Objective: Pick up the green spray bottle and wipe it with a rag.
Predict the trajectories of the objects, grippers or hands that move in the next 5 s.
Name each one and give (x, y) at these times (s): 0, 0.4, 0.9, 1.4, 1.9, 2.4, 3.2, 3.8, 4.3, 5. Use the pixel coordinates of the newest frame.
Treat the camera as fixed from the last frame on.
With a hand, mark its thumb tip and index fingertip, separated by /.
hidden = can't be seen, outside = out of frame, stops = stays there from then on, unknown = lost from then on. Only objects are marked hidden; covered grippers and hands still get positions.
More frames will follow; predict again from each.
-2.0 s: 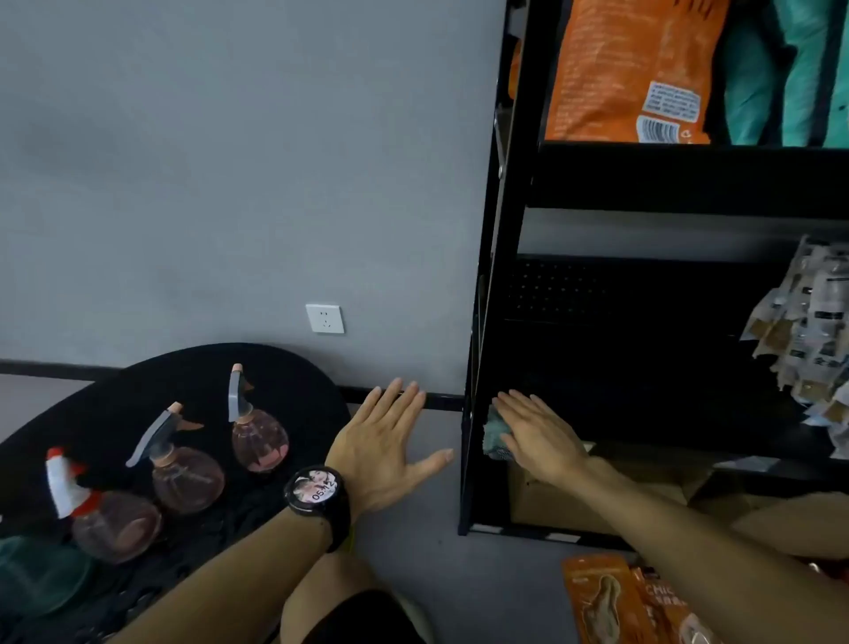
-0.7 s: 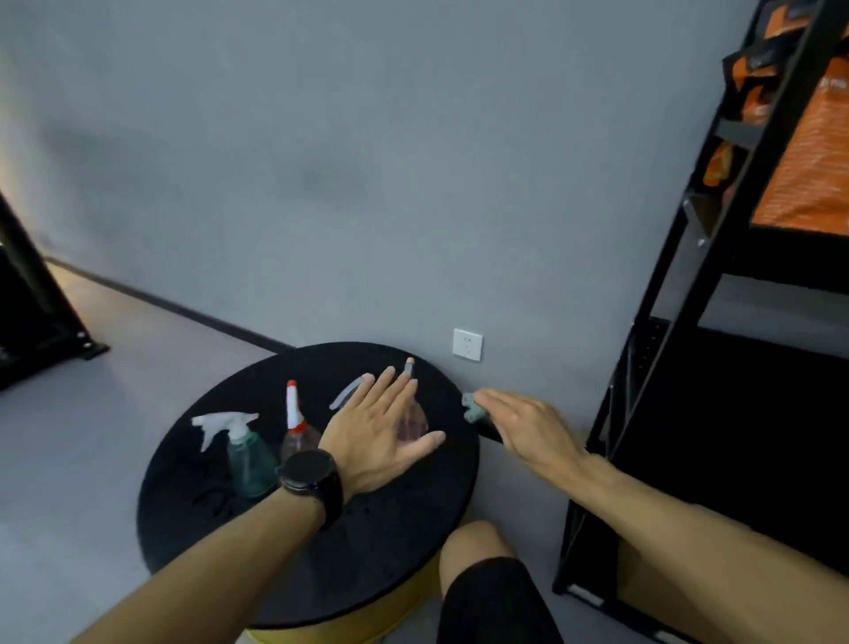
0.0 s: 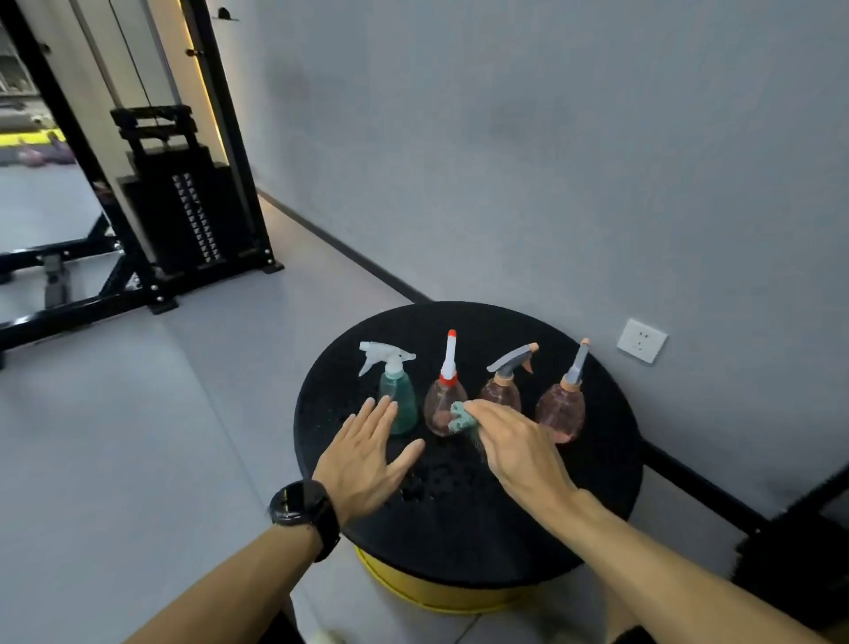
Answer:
green rag: (460, 418) (439, 430) (434, 427) (409, 350) (388, 387) (377, 377) (399, 399) (406, 384) (409, 381) (406, 388)
green spray bottle: (397, 394) (397, 394) (399, 399) (402, 423) (393, 423) (382, 415) (393, 399) stops
left hand: (419, 438)/(393, 392) (396, 420)/(381, 391) (405, 371)/(402, 364) (392, 367)/(401, 381) (381, 373)/(412, 385) (382, 369)/(408, 375) (390, 351)/(414, 372) (394, 357)/(418, 374) (388, 351)/(418, 371) (401, 349)/(417, 378)
right hand: (483, 426)/(467, 404) (453, 432)/(439, 413) (444, 429)/(439, 418) (427, 366)/(419, 332) (386, 400)/(380, 373) (376, 388)/(372, 359) (400, 410)/(398, 381) (403, 393)/(399, 363) (406, 389)/(403, 359) (404, 400)/(403, 368)

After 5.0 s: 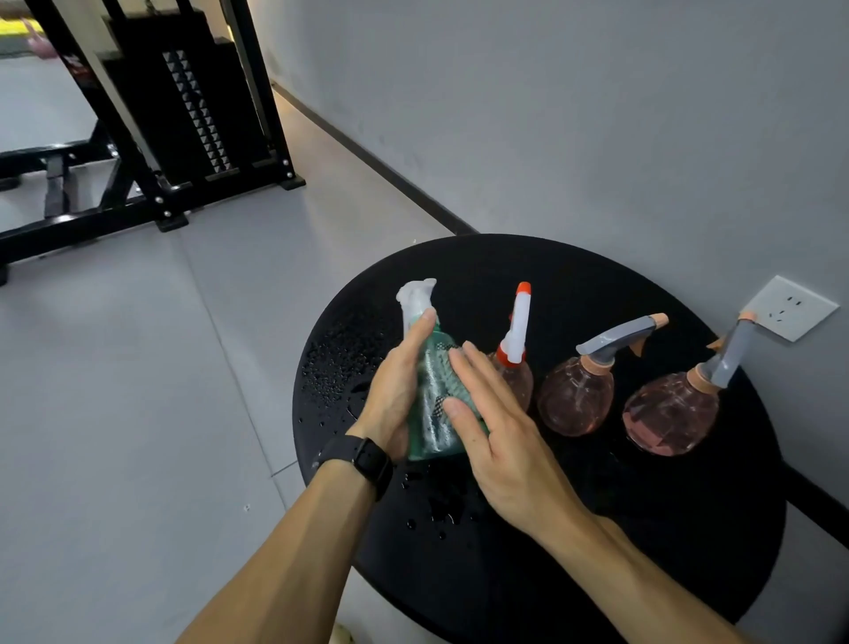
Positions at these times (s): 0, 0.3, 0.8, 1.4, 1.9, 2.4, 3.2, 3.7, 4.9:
green rag: (451, 380) (452, 375) (449, 350) (454, 394) (451, 354) (445, 385) (445, 360) (431, 376) (433, 365)
green spray bottle: (431, 382) (435, 388) (443, 396) (434, 381) (441, 397) (425, 379) (438, 387) (410, 360) (403, 357)
left hand: (445, 312)/(466, 354) (448, 321)/(468, 354) (443, 323)/(470, 359) (420, 313)/(457, 353) (454, 334)/(474, 371) (425, 314)/(452, 354) (440, 338)/(468, 361) (414, 305)/(442, 349) (403, 307)/(431, 348)
right hand: (447, 399)/(447, 344) (447, 392)/(449, 338) (447, 363)/(447, 315) (449, 417)/(449, 359) (445, 368)/(446, 322) (442, 403)/(441, 350) (443, 374)/(444, 326) (426, 393)/(426, 339) (425, 384)/(427, 334)

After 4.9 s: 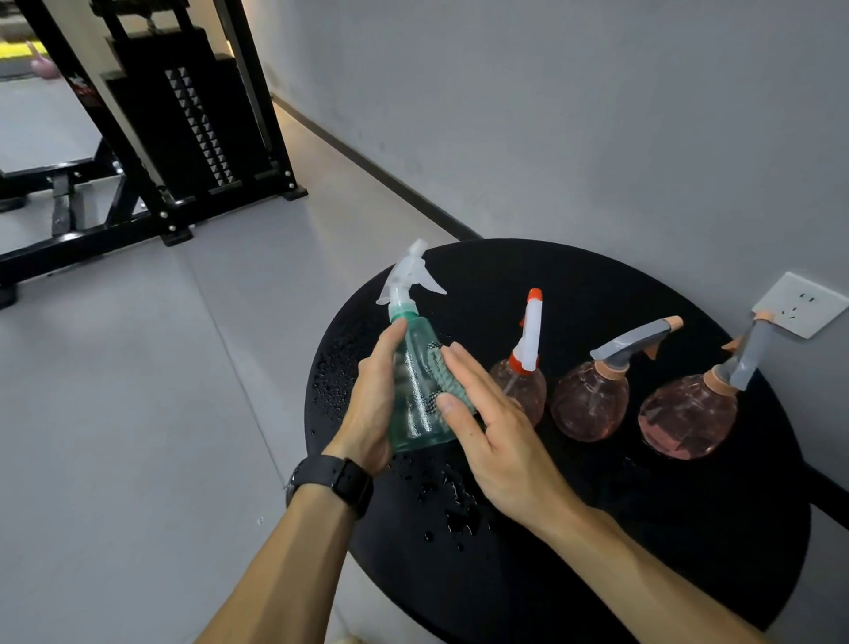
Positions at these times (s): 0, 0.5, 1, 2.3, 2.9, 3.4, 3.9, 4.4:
green rag: (448, 376) (457, 348) (449, 369) (456, 366) (471, 337) (449, 362) (447, 337) (404, 365)
green spray bottle: (417, 368) (440, 376) (421, 368) (422, 358) (448, 378) (410, 373) (408, 372) (404, 349)
left hand: (415, 318)/(444, 358) (429, 330)/(468, 364) (415, 315)/(458, 359) (416, 308)/(437, 339) (434, 330)/(467, 366) (402, 316)/(429, 340) (379, 332)/(440, 345) (390, 333)/(438, 346)
right hand: (441, 396)/(441, 344) (454, 363)/(453, 315) (443, 385)/(448, 332) (450, 384)/(456, 330) (465, 351)/(467, 304) (451, 371)/(442, 337) (444, 353)/(451, 302) (411, 409)/(398, 360)

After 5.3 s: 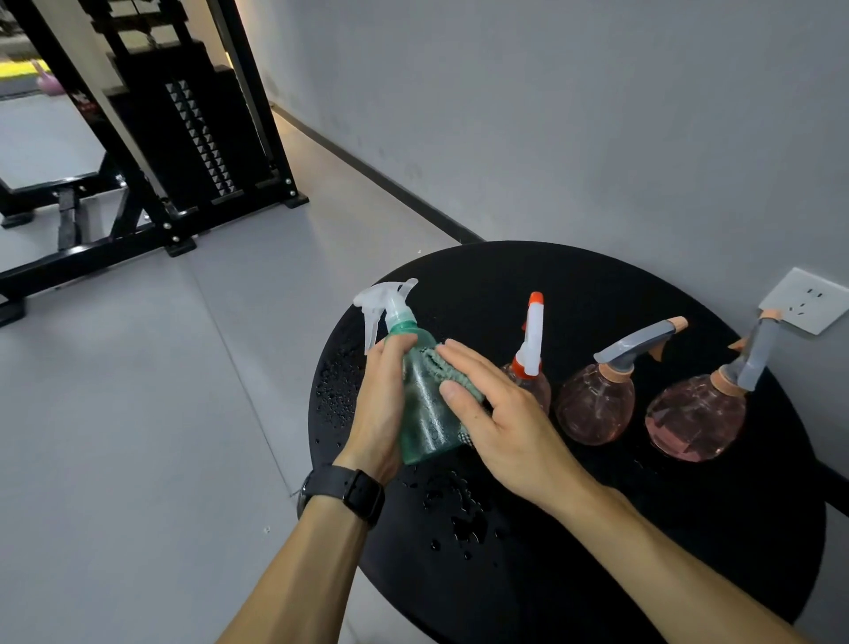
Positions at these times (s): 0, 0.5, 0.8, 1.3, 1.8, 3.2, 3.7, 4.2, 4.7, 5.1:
green rag: (451, 380) (474, 391) (486, 342) (467, 336) (473, 327) (493, 298) (444, 314) (434, 352) (459, 316) (444, 356)
green spray bottle: (421, 389) (430, 388) (454, 411) (464, 428) (468, 413) (466, 412) (438, 387) (421, 380) (446, 405) (450, 399)
left hand: (420, 335)/(432, 351) (432, 346)/(430, 334) (472, 368)/(458, 334) (486, 388)/(485, 346) (495, 377)/(473, 335) (483, 361)/(459, 348) (445, 368)/(439, 371) (438, 364)/(431, 374) (473, 377)/(455, 391) (452, 377)/(446, 357)
right hand: (444, 384)/(436, 342) (483, 398)/(455, 354) (516, 362)/(486, 301) (461, 362)/(460, 307) (486, 358)/(462, 325) (517, 321)/(507, 279) (470, 343)/(451, 298) (465, 384)/(440, 343) (484, 337)/(463, 297) (467, 373)/(445, 336)

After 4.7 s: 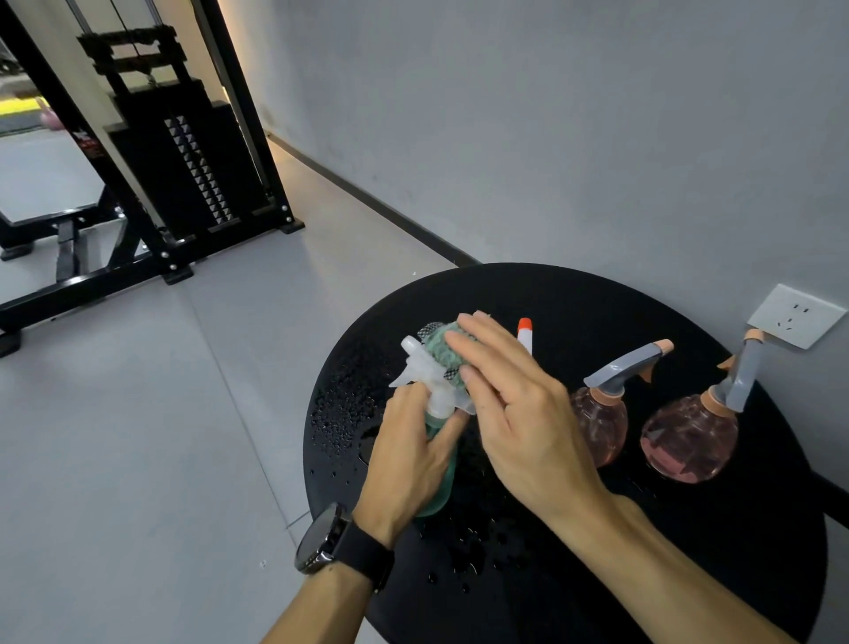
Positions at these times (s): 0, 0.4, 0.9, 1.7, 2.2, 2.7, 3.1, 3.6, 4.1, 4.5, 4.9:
green rag: (447, 348) (433, 386) (472, 331) (463, 361) (451, 323) (449, 378) (470, 349) (440, 380) (415, 411) (431, 433) (464, 470)
green spray bottle: (438, 436) (441, 429) (438, 428) (424, 445) (421, 464) (414, 451) (413, 464) (411, 471) (407, 442) (396, 429) (383, 408)
left hand: (464, 405)/(446, 421) (444, 405)/(436, 386) (434, 378)/(438, 360) (408, 378)/(422, 356) (431, 383)/(418, 400) (398, 366)/(409, 366) (412, 378)/(423, 376) (399, 368)/(426, 383) (379, 349)/(400, 360) (362, 352)/(375, 358) (337, 346)/(350, 355)
right hand: (471, 367)/(450, 329) (457, 403)/(434, 367) (493, 353)/(484, 310) (482, 391)/(460, 363) (469, 356)/(456, 317) (467, 401)/(447, 365) (489, 372)/(480, 332) (463, 402)/(442, 367) (439, 432)/(417, 392) (439, 462)/(419, 426) (481, 493)/(457, 454)

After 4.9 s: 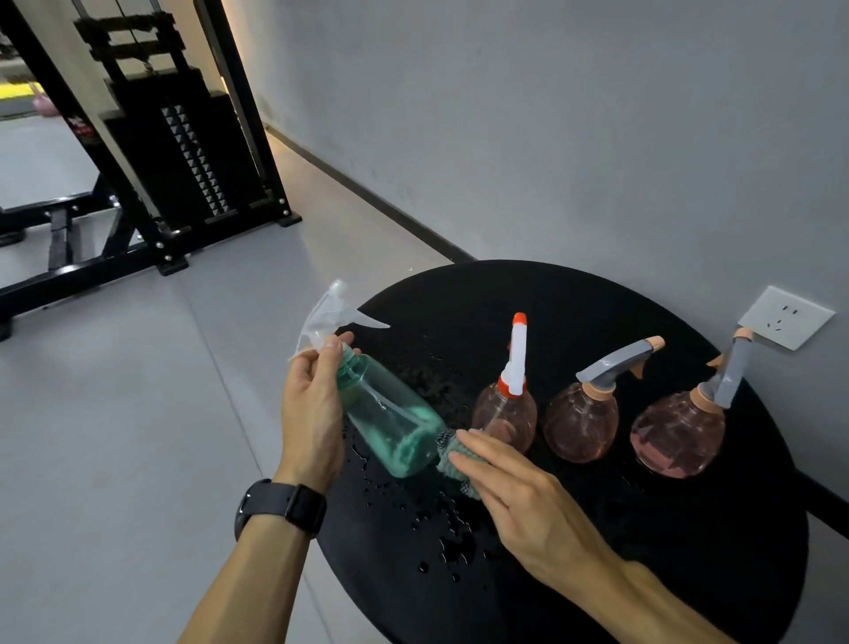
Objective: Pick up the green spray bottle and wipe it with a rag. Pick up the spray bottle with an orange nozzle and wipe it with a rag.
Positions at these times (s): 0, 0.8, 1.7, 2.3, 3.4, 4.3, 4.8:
green rag: (456, 461) (475, 438) (521, 439) (558, 436) (480, 399) (514, 408) (507, 418)
green spray bottle: (378, 398) (377, 420) (377, 408) stops
pink spray bottle with white head and orange nozzle: (505, 404) (505, 404) (505, 404) (517, 405) (473, 431) (501, 434) (477, 400)
left hand: (334, 336)/(346, 346) (371, 376)/(365, 367) (456, 386)/(478, 349) (534, 392)/(527, 385) (474, 333)/(480, 366) (517, 356)/(512, 378) (467, 331)/(480, 347)
right hand: (473, 484)/(450, 445) (495, 470)/(473, 427) (541, 475)/(521, 429) (578, 464)/(556, 423) (491, 417)/(475, 374) (526, 418)/(510, 374) (520, 438)/(507, 395)

